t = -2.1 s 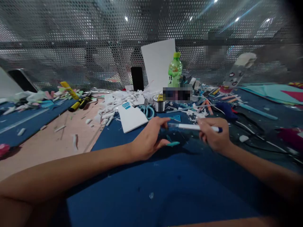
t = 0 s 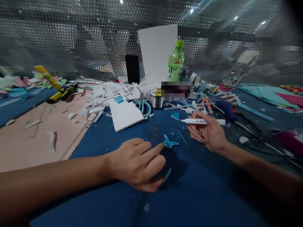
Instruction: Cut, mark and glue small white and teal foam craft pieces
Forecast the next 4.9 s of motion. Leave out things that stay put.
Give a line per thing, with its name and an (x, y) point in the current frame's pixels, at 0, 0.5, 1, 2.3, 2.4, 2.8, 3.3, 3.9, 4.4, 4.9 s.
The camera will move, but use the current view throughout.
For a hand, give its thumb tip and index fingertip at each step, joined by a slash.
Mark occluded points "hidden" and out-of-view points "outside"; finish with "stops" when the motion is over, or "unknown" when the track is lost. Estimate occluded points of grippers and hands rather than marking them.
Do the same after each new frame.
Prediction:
white marker pen: (204, 122) (188, 130) (185, 127) (192, 140) (190, 141) (180, 146) (173, 151) (179, 138) (192, 121) (198, 111)
translucent blue marker cap: hidden hidden hidden (158, 136) (160, 138) (160, 144) (161, 147) (158, 128) (173, 109) hidden
white foam sheet with teal stripes: (125, 114) (125, 114) (125, 114) (125, 114) (125, 114) (125, 114) (125, 114) (124, 112) (131, 117) (166, 161)
left hand: (162, 175)/(155, 166) (161, 171)/(155, 164) (159, 168)/(157, 164) (156, 138)/(159, 138) (156, 140)/(160, 139) (157, 146)/(154, 146) (158, 149)/(156, 151) (137, 128)/(136, 105) (124, 138)/(142, 116) (169, 190)/(162, 137)
right hand: (198, 114)/(196, 123) (180, 120)/(179, 130) (179, 121)/(180, 130) (198, 131)/(185, 141) (192, 132)/(181, 142) (176, 144)/(182, 152) (174, 152)/(178, 160) (170, 154)/(171, 137) (180, 131)/(184, 121) (190, 116)/(197, 111)

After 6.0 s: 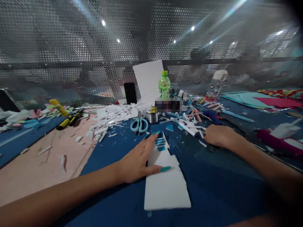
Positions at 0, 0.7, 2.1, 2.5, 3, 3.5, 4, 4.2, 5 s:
green craft knife: hidden (190, 125) (190, 121) (192, 119) (191, 120) (184, 127) (174, 134) (169, 135) (167, 126)
left hand: (162, 169)/(158, 136) (162, 168)/(157, 136) (163, 170)/(156, 136) (162, 170)/(158, 138) (161, 169)/(157, 138) (163, 170)/(156, 137) (163, 172)/(158, 139) (165, 177)/(166, 148) (165, 176)/(168, 150)

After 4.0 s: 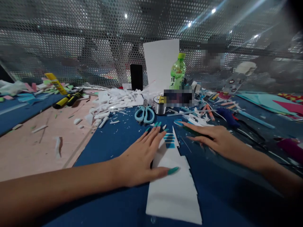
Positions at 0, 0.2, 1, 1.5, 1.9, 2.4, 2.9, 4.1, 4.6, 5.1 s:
white marker pen: hidden hidden hidden hidden hidden hidden hidden hidden (211, 130) (203, 198)
green craft knife: (194, 132) (187, 133) (189, 122) (199, 117) (197, 115) (194, 115) (187, 132) (190, 134) stops
left hand: (172, 174)/(167, 133) (175, 181)/(176, 145) (175, 180)/(178, 148) stops
right hand: (196, 137)/(183, 125) (191, 137)/(177, 126) (187, 124)/(178, 115) (195, 123)/(195, 120) (197, 120)/(196, 124) (197, 120)/(202, 128) (193, 132)/(196, 138) unknown

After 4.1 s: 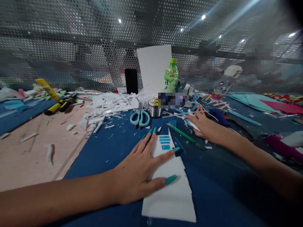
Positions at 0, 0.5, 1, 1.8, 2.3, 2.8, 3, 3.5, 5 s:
white marker pen: hidden (203, 131) (195, 195) (199, 133) (174, 121) (173, 126) (173, 126) (173, 126) (176, 126)
translucent blue marker cap: hidden hidden hidden (158, 178) (160, 182) (160, 183) stops
left hand: (169, 183)/(174, 152) (155, 158)/(157, 145) (166, 189)/(156, 179) (161, 198)/(166, 178) (158, 207)/(176, 171) (159, 201)/(176, 177) (159, 201)/(174, 178) (160, 204)/(171, 183) (152, 216)/(172, 175)

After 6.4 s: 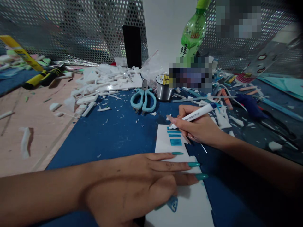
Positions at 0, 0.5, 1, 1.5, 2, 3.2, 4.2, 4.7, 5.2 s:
white marker pen: (193, 117) (195, 116) (197, 116) (199, 116) (201, 115) (198, 117) (202, 116) (199, 117) (202, 116)
left hand: outside/(192, 194) outside/(197, 192) outside/(203, 180) outside/(202, 182) outside/(202, 180) outside/(196, 190) outside/(200, 190) outside/(200, 190) outside/(199, 188)
right hand: (172, 119)/(185, 124) (172, 120)/(187, 125) (174, 120)/(190, 125) (176, 120)/(190, 124) (178, 119)/(193, 124) (176, 121)/(190, 126) (179, 120)/(194, 124) (177, 121)/(190, 125) (179, 120)/(193, 124)

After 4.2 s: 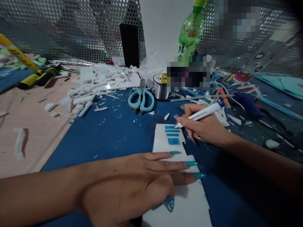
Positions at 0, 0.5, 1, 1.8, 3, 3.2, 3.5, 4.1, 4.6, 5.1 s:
white marker pen: (200, 115) (197, 116) (199, 115) (205, 113) (194, 119) (195, 119) (196, 119) (199, 118) stops
left hand: outside/(197, 190) outside/(197, 189) outside/(196, 187) outside/(195, 187) outside/(188, 190) outside/(189, 189) outside/(193, 188) outside/(198, 182) outside/(200, 185) outside/(198, 182)
right hand: (177, 119)/(191, 123) (175, 120)/(188, 124) (176, 119)/(191, 123) (179, 119)/(195, 122) (169, 125)/(187, 128) (170, 125)/(187, 127) (171, 125)/(188, 127) (174, 125)/(191, 127) stops

